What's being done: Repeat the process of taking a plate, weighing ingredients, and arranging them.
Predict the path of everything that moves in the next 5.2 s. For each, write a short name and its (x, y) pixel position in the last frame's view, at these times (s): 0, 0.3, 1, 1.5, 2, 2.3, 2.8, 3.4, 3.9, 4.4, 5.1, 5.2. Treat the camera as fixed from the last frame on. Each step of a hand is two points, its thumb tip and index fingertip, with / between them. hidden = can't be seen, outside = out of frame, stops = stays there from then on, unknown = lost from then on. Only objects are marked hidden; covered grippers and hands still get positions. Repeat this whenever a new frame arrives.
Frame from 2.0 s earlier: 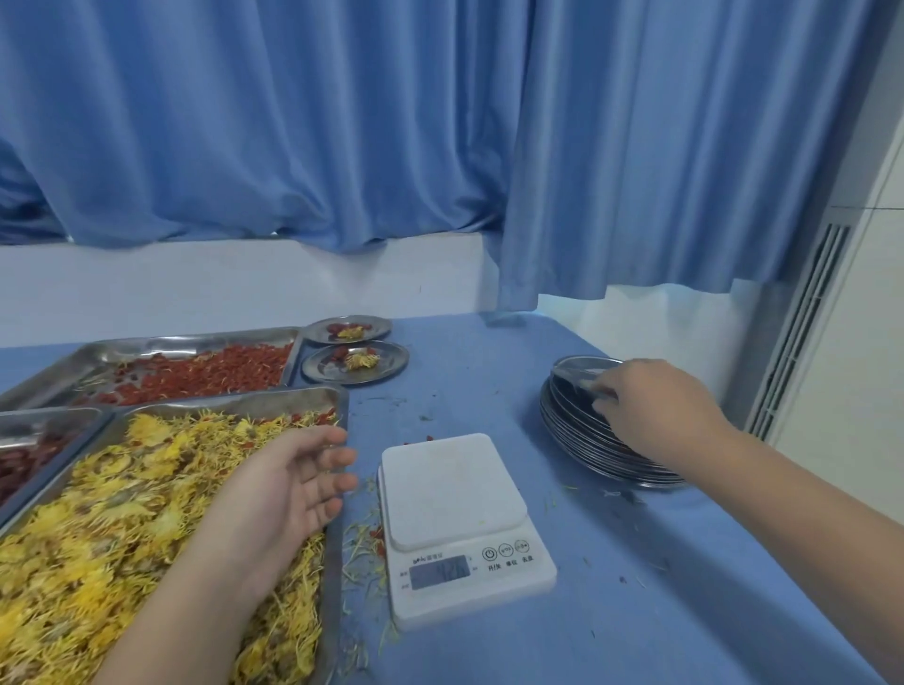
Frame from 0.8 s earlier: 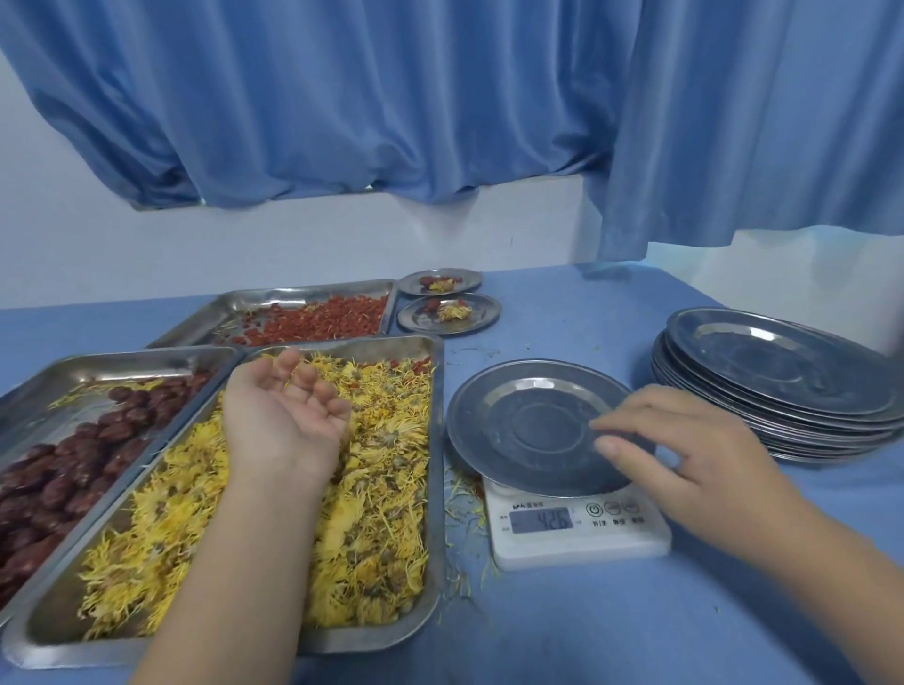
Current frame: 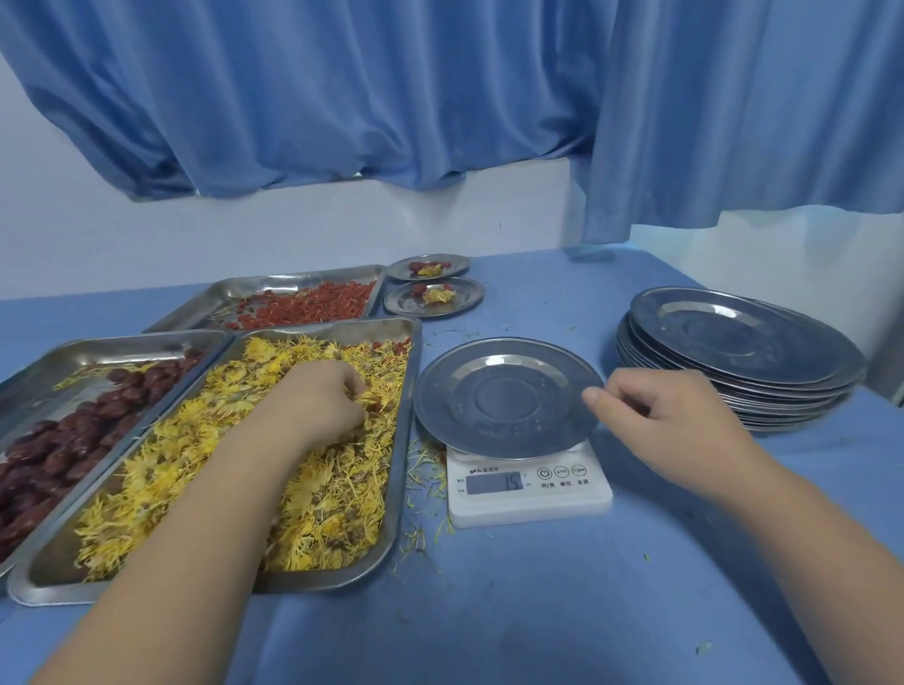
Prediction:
dried yellow chrysanthemum: hidden hidden hidden (359, 343) (524, 387) (499, 396) stops
dried red date: hidden hidden hidden hidden hidden hidden hidden hidden hidden (446, 371) (470, 383) (470, 383)
left hand: (363, 405)/(365, 391) (356, 399)/(352, 377) (355, 360)/(350, 343) (368, 339)/(381, 351) (535, 377)/(530, 361) (481, 341)/(488, 339) (141, 359)/(151, 385) (95, 444)/(140, 423) (166, 379)/(172, 380) (449, 375)/(471, 358) (317, 266)/(331, 270) (313, 272)/(320, 278)
right hand: (588, 394)/(635, 429) (608, 489)/(615, 493) (571, 521)/(577, 485) (591, 481)/(589, 484) (609, 443)/(631, 467) (587, 436)/(604, 465) (438, 398)/(472, 437) (472, 407)/(489, 431) (481, 395)/(498, 422) (548, 321)/(543, 357) (457, 287)/(461, 301) (464, 298)/(476, 314)

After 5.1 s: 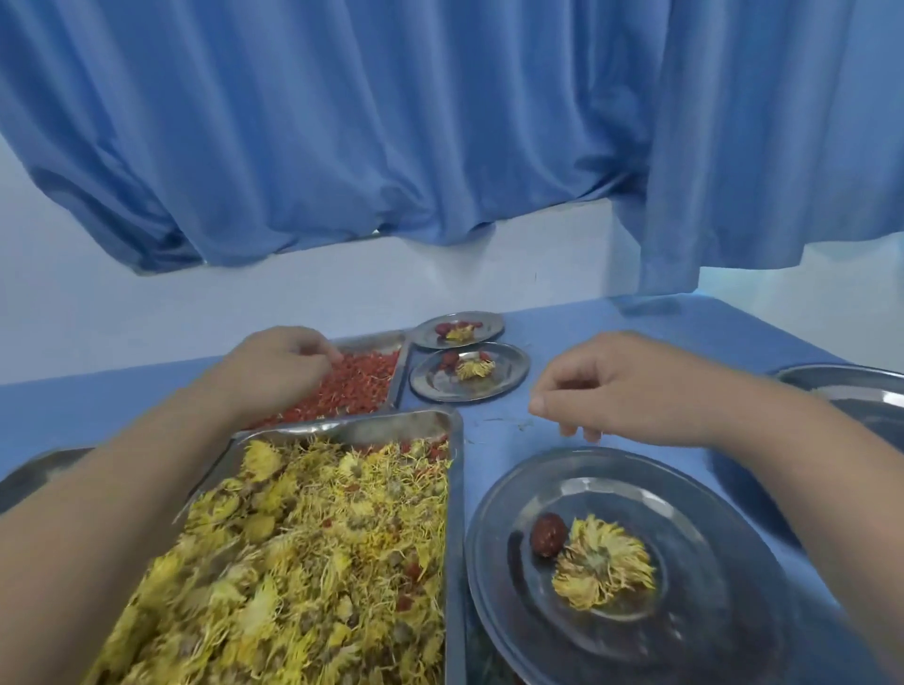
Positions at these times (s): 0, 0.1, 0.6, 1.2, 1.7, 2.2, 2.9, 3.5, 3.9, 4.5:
round steel plate: (621, 568) (621, 568) (621, 568) (621, 568) (621, 568) (621, 568) (621, 568) (621, 568) (621, 568) (628, 543)
dried yellow chrysanthemum: (602, 562) (602, 562) (602, 562) (602, 562) (602, 562) (602, 562) (602, 562) (602, 562) (602, 562) (615, 541)
dried red date: (548, 535) (548, 535) (548, 535) (548, 535) (548, 535) (548, 535) (548, 535) (548, 535) (548, 535) (561, 509)
pinch of red goji berries: hidden hidden hidden hidden hidden (378, 357) (607, 481) (604, 513) (604, 513) (601, 486)
left hand: (329, 360)/(346, 362) (324, 362)/(333, 368) (370, 411)/(377, 412) (351, 405)/(364, 409) (349, 386)/(359, 388) (374, 365)/(379, 364) (596, 473)/(618, 469) (592, 462)/(614, 453) (428, 509)/(465, 505) (431, 511)/(450, 494)
right hand: (525, 401)/(531, 417) (534, 411)/(548, 428) (550, 391)/(552, 404) (553, 385)/(554, 403) (562, 377)/(563, 393) (574, 363)/(579, 381) (727, 424)/(732, 452) (779, 561)/(817, 601) (761, 546)/(825, 580) (759, 554)/(826, 554)

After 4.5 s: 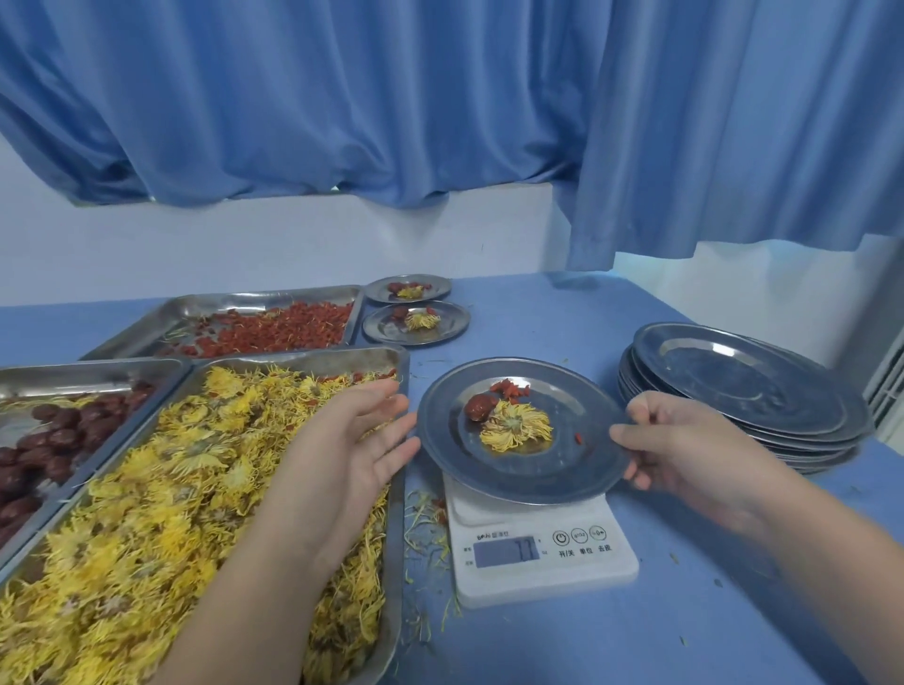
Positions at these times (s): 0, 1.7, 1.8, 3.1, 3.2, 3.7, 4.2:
round steel plate: (524, 428) hidden (480, 276) (494, 284) stops
round steel plate: (737, 377) hidden hidden (725, 376) (724, 376) (586, 368) (523, 426)
dried yellow chrysanthemum: (516, 427) hidden (483, 279) (491, 287) stops
dried red date: (480, 407) hidden (475, 270) (490, 277) stops
pinch of red goji berries: (510, 390) hidden (498, 274) (512, 282) stops
left hand: (385, 391)/(399, 386) (327, 284)/(350, 274) (326, 285)/(351, 275) (399, 393)/(422, 399) (404, 394)/(426, 401) (388, 395)/(409, 392) (382, 395)/(402, 385)

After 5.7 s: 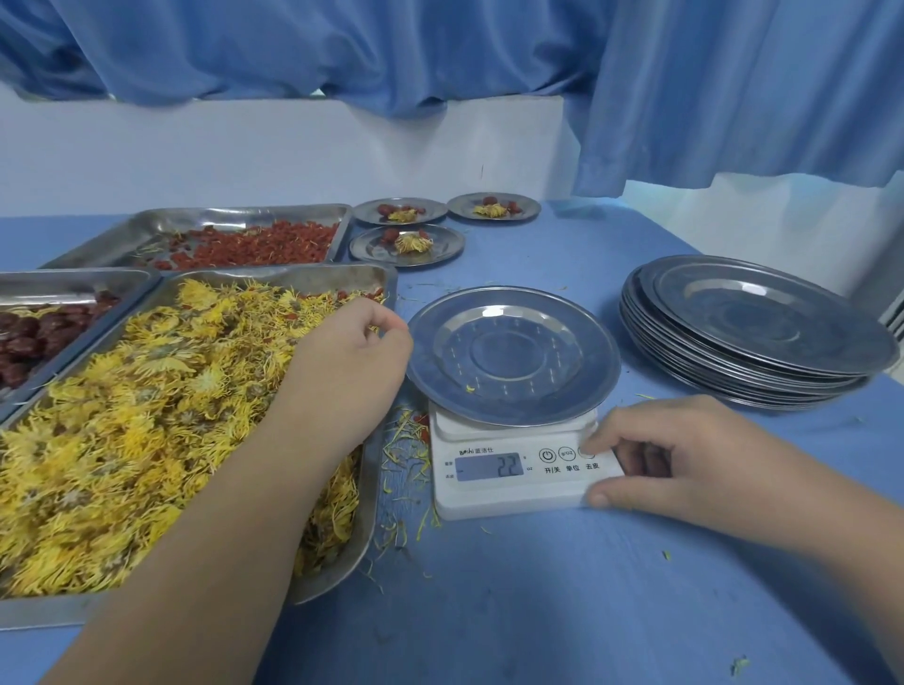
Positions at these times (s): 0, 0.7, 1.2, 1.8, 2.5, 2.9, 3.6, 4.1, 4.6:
dried yellow chrysanthemum: hidden hidden hidden hidden (390, 282) (499, 346) stops
left hand: (392, 324)/(407, 333) (366, 284)/(386, 285) (168, 284)/(183, 298) (181, 382)/(202, 340) (385, 266)/(394, 274) (511, 325)/(520, 307) (34, 348)/(57, 357) (17, 355)/(37, 364) (11, 360)/(48, 368)
right hand: (591, 512)/(585, 464) (593, 372)/(648, 431) (527, 397)/(606, 418) (537, 395)/(612, 413) (555, 368)/(654, 410) (552, 391)/(644, 418) (378, 462)/(395, 481) (387, 468)/(421, 493) (388, 469)/(417, 495)

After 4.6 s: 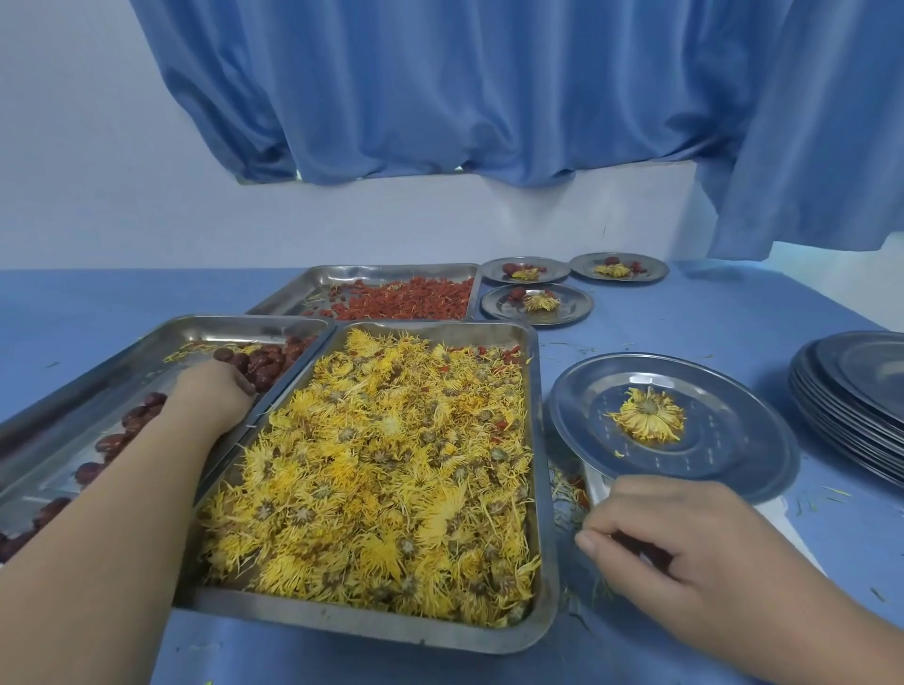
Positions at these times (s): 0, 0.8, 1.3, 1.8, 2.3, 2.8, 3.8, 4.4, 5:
left hand: (234, 388)/(254, 397) (609, 419)/(645, 403) (476, 274)/(481, 280) (460, 319)/(445, 326) (433, 317)/(433, 318) (446, 318)/(441, 317) (433, 314)/(431, 319) (436, 301)/(438, 295) (612, 351)/(625, 343)
right hand: (588, 537)/(609, 567) (700, 431)/(724, 470) (612, 317)/(618, 337) (620, 308)/(627, 332) (631, 300)/(640, 326) (626, 302)/(643, 329) (642, 292)/(655, 322) (658, 285)/(669, 311) (683, 248)/(697, 279)

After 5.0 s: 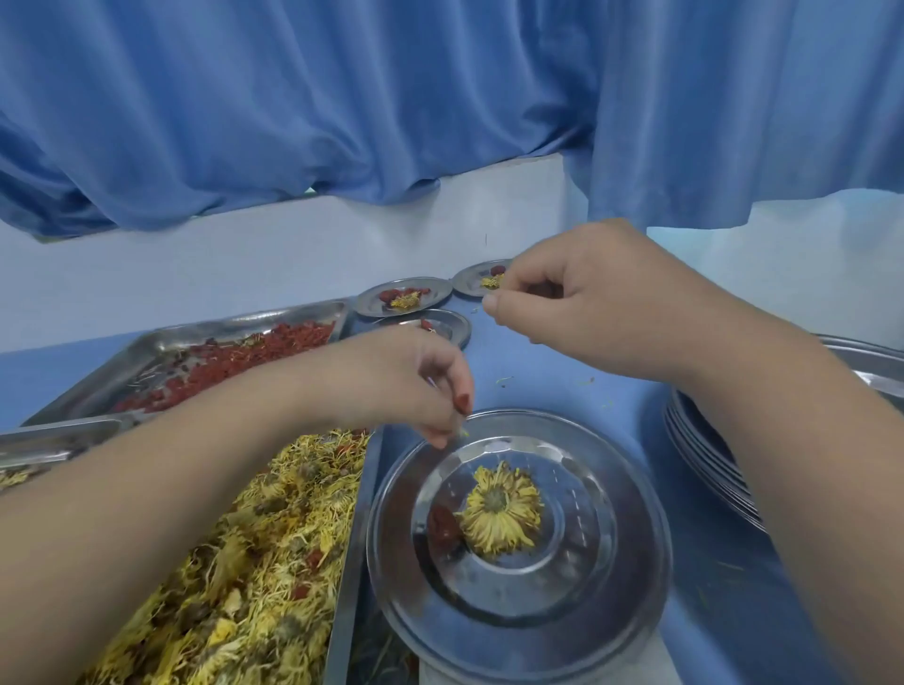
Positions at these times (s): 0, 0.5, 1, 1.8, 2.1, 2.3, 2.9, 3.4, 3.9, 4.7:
round steel plate: (517, 537) (517, 537) (517, 537) (517, 537) (513, 520) (521, 516) (484, 343) (531, 335) (523, 324) (497, 353)
dried yellow chrysanthemum: (500, 508) (500, 508) (500, 508) (500, 508) (494, 508) (503, 502) (472, 341) (528, 334) (520, 323) (496, 351)
dried red date: (444, 527) (444, 527) (444, 527) (444, 527) (438, 530) (448, 528) (417, 347) (493, 330) (490, 322) (436, 363)
pinch of red goji berries: (460, 405) (463, 469) (463, 469) (463, 469) (456, 472) (463, 468) (452, 322) (518, 320) (513, 315) (479, 338)
left hand: (450, 421)/(461, 411) (456, 391)/(468, 395) (438, 433)/(454, 409) (358, 474)/(381, 464) (350, 488)/(369, 470) (354, 485)/(369, 473) (305, 469)/(317, 444) (309, 459)/(335, 451) (312, 458)/(336, 448) (366, 488)/(396, 484)
right hand: (485, 293)/(514, 328) (483, 280)/(521, 316) (544, 425)/(587, 451) (655, 512)/(704, 574) (635, 542)/(663, 583) (646, 543)/(658, 561) (559, 375)/(554, 378) (557, 372)/(567, 352) (539, 346)/(544, 332) (587, 378)/(573, 362)

